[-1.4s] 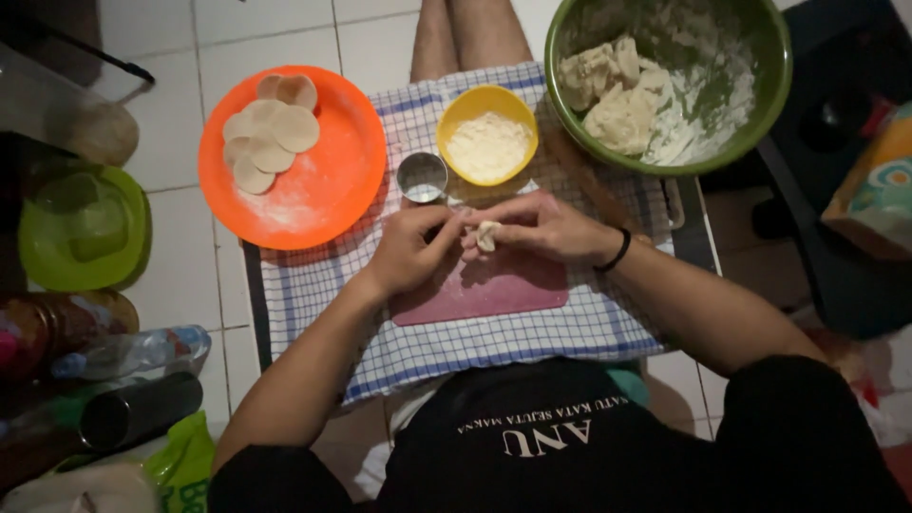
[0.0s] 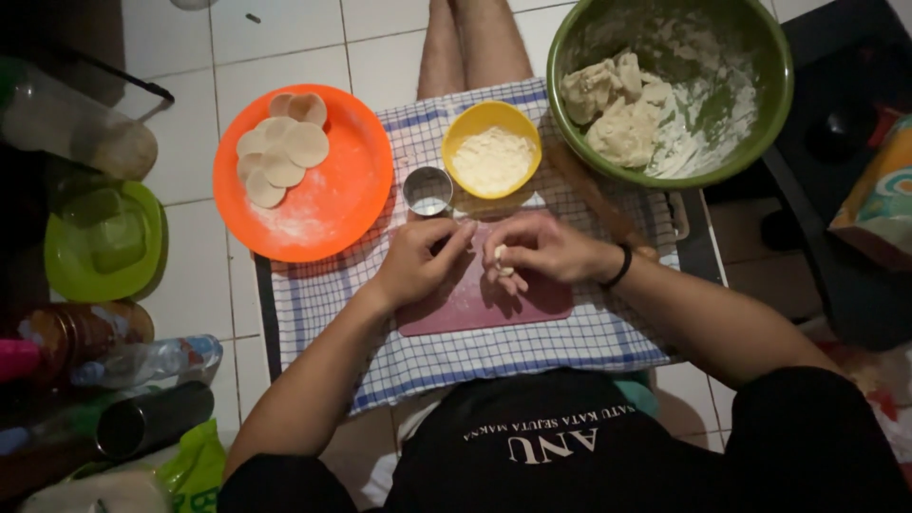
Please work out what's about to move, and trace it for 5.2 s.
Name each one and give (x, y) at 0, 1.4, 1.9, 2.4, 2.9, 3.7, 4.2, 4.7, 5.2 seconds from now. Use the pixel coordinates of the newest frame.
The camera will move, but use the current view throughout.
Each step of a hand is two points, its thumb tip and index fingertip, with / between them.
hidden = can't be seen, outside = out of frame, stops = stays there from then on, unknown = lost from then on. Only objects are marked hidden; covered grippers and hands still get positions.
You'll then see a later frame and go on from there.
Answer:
small piece of dough: (502, 259) (493, 245) (492, 265) (490, 245) (489, 254) (495, 240) (493, 244) (493, 245) (491, 253)
right hand: (495, 255)/(484, 264) (480, 251)/(469, 248) (490, 273)/(476, 250) (489, 246)/(463, 236) (488, 257)/(468, 252) (492, 244)/(474, 249) (484, 252)/(464, 249) (487, 246)/(463, 245) (486, 265)/(457, 237)

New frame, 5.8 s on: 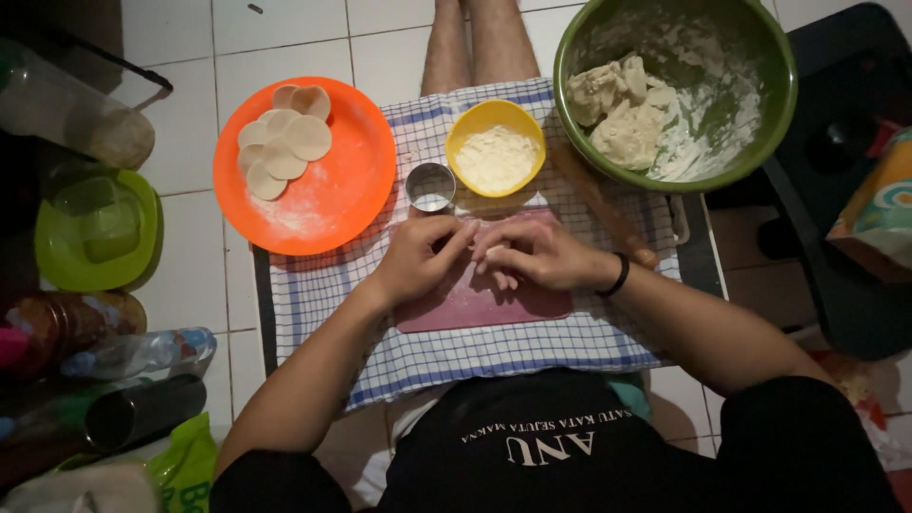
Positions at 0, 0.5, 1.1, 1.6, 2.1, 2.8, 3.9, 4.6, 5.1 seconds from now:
small piece of dough: hidden hidden (488, 255) (500, 257) (502, 232) (505, 235) (501, 248) hidden hidden
right hand: (484, 255)/(468, 259) (482, 264)/(462, 263) (486, 272)/(459, 251) (490, 264)/(477, 269) (490, 255)/(474, 233) (497, 236)/(481, 251) (492, 244)/(476, 258) (485, 256)/(501, 287) (486, 251)/(518, 295)

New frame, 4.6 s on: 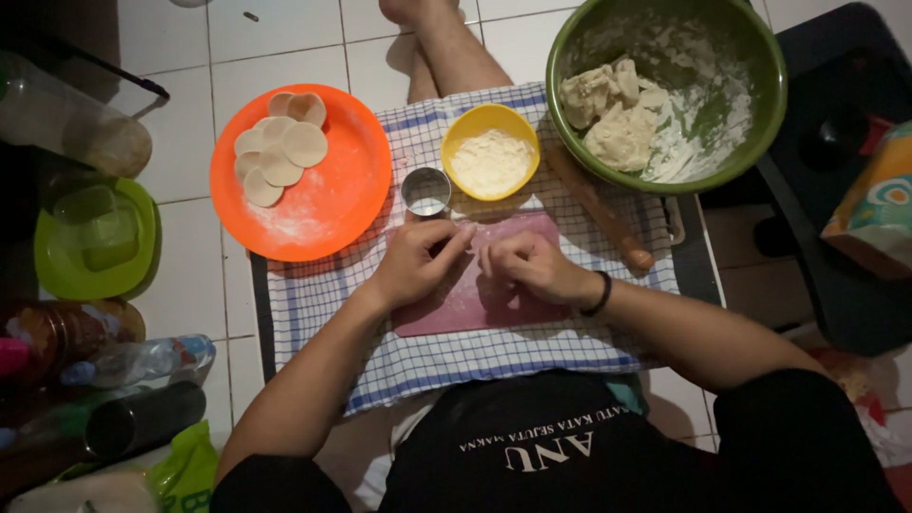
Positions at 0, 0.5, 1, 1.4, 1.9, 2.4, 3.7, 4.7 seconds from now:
right hand: (481, 259)/(498, 290) (482, 254)/(515, 297) (470, 274)/(459, 266) (473, 265)/(444, 247) (499, 232)/(517, 280) (477, 244)/(448, 243) (473, 249)/(477, 278) (473, 282)/(458, 260)

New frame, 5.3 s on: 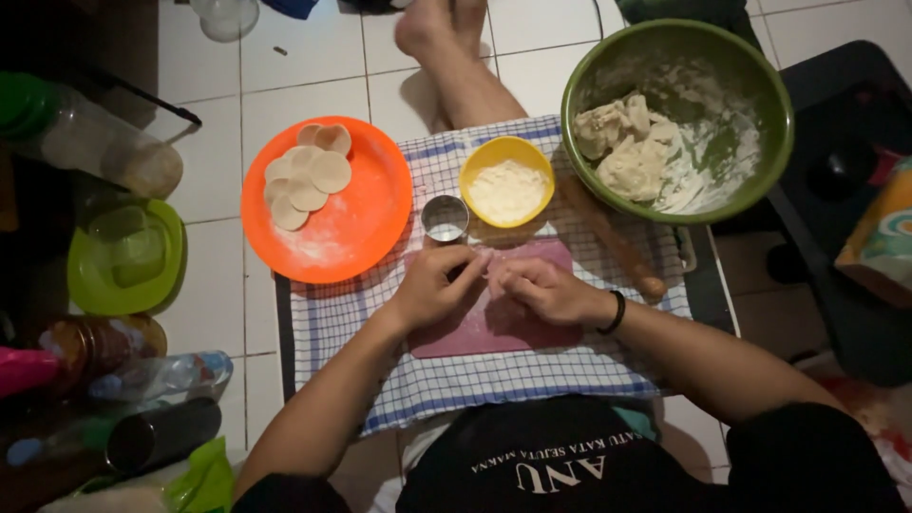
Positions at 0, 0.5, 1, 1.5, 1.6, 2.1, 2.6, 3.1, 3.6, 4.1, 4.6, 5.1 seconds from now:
right hand: (494, 271)/(502, 306) (509, 279)/(532, 317) (501, 275)/(478, 290) (493, 273)/(473, 290) (495, 282)/(479, 297) (510, 262)/(544, 303) (494, 289)/(471, 263) (496, 277)/(481, 289) (514, 262)/(538, 313) (491, 276)/(464, 260) (496, 269)/(473, 274) (500, 271)/(480, 283)

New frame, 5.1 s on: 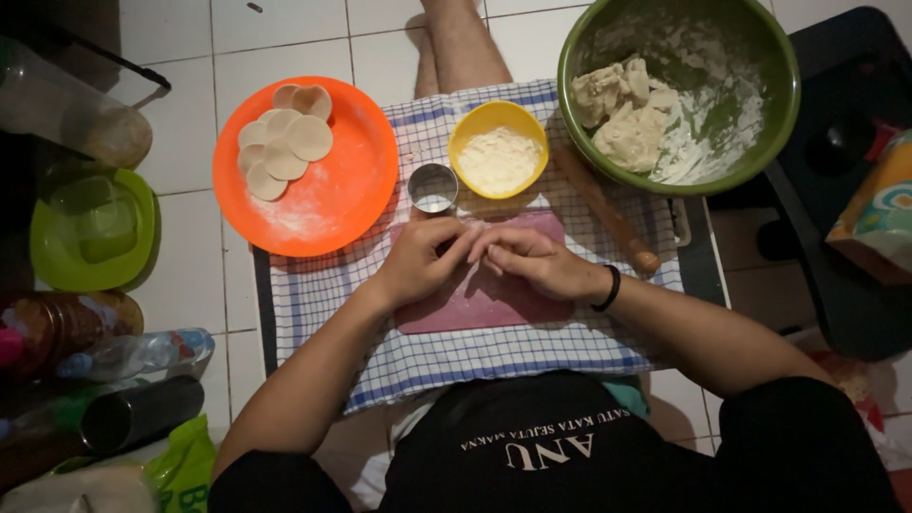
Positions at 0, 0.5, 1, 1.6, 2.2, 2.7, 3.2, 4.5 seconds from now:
right hand: (491, 244)/(470, 255) (499, 241)/(531, 285) (478, 287)/(465, 267) (489, 251)/(462, 245) (502, 249)/(506, 282) (484, 261)/(462, 224) (487, 247)/(461, 246) (477, 265)/(466, 252)

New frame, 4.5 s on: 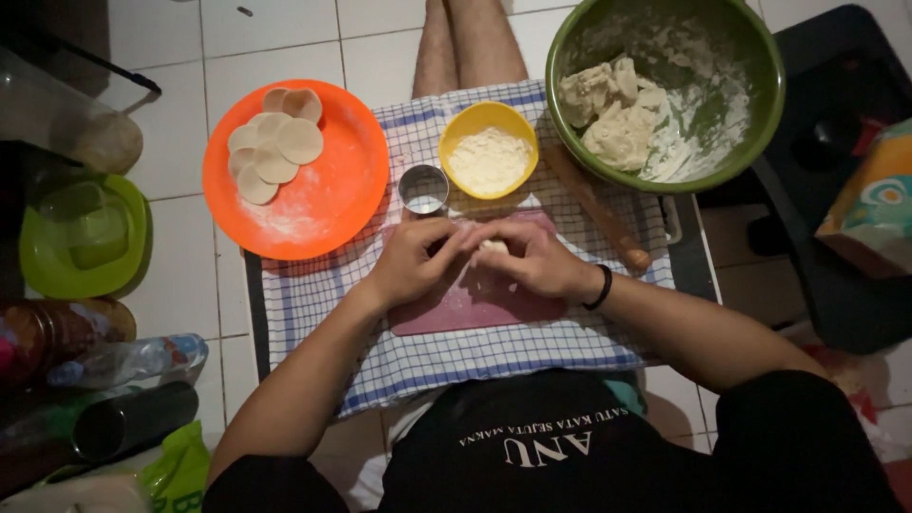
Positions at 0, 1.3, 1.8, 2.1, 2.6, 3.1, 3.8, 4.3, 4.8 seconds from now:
right hand: (470, 263)/(458, 250) (487, 246)/(462, 225) (477, 253)/(458, 225) (486, 236)/(460, 240) (500, 250)/(499, 278) (497, 230)/(483, 246) (486, 238)/(453, 234) (481, 258)/(466, 260) (496, 238)/(522, 281)

